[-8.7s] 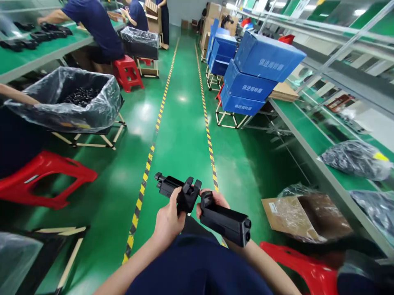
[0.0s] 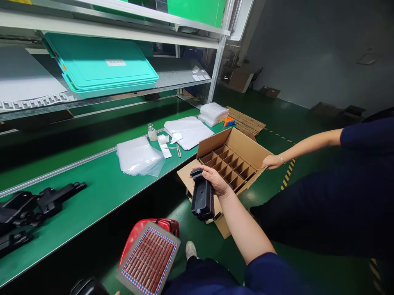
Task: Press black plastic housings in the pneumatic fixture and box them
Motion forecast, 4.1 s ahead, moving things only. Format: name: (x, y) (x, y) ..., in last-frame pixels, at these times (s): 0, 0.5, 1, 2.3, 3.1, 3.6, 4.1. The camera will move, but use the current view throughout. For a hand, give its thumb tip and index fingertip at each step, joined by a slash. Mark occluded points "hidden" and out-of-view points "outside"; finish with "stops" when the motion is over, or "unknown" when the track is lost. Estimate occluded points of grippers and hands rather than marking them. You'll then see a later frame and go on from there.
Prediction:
black plastic open housing: (203, 195) (183, 216) (164, 255) outside outside outside outside
right hand: (202, 173)/(193, 169) (177, 198)/(169, 187) (139, 251)/(140, 223) outside unknown

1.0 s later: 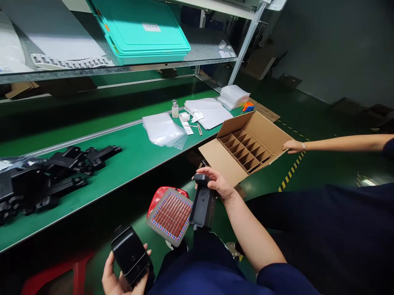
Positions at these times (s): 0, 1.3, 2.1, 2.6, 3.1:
black plastic clamp assembly with knobs: (130, 256) outside outside outside outside
black plastic open housing: (203, 203) (190, 284) outside (157, 290) (157, 290)
left hand: (152, 261)/(116, 245) outside outside outside outside
right hand: (209, 184)/(198, 171) outside/(149, 293) unknown

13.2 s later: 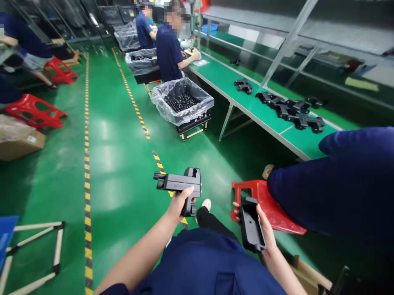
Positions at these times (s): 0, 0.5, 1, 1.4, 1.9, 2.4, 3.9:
black plastic clamp assembly with knobs: (183, 185) (224, 128) (236, 99) (259, 92) (271, 85) (273, 82) (278, 83)
black plastic open housing: (251, 225) (270, 191) (267, 139) (274, 134) (283, 128) (284, 119) (278, 124)
left hand: (193, 187)/(195, 184) (218, 124)/(230, 129) (241, 109)/(240, 106) (261, 106)/(262, 98) (274, 95)/(270, 97) (274, 89)/(274, 94) (272, 86)/(280, 72)
right hand: (255, 206)/(242, 202) (277, 176)/(264, 174) (272, 130)/(260, 132) (279, 129)/(267, 128) (288, 125)/(278, 122) (291, 114)/(281, 115) (285, 123)/(277, 116)

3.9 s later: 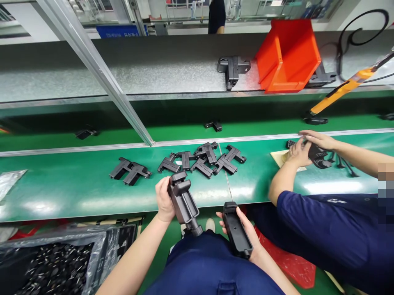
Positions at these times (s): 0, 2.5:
black plastic clamp assembly with knobs: (184, 202) (148, 76)
black plastic open housing: (236, 230) (196, 217)
left hand: (175, 186)/(166, 178) (163, 250)/(163, 248)
right hand: (233, 208)/(220, 212) (185, 191)/(179, 199)

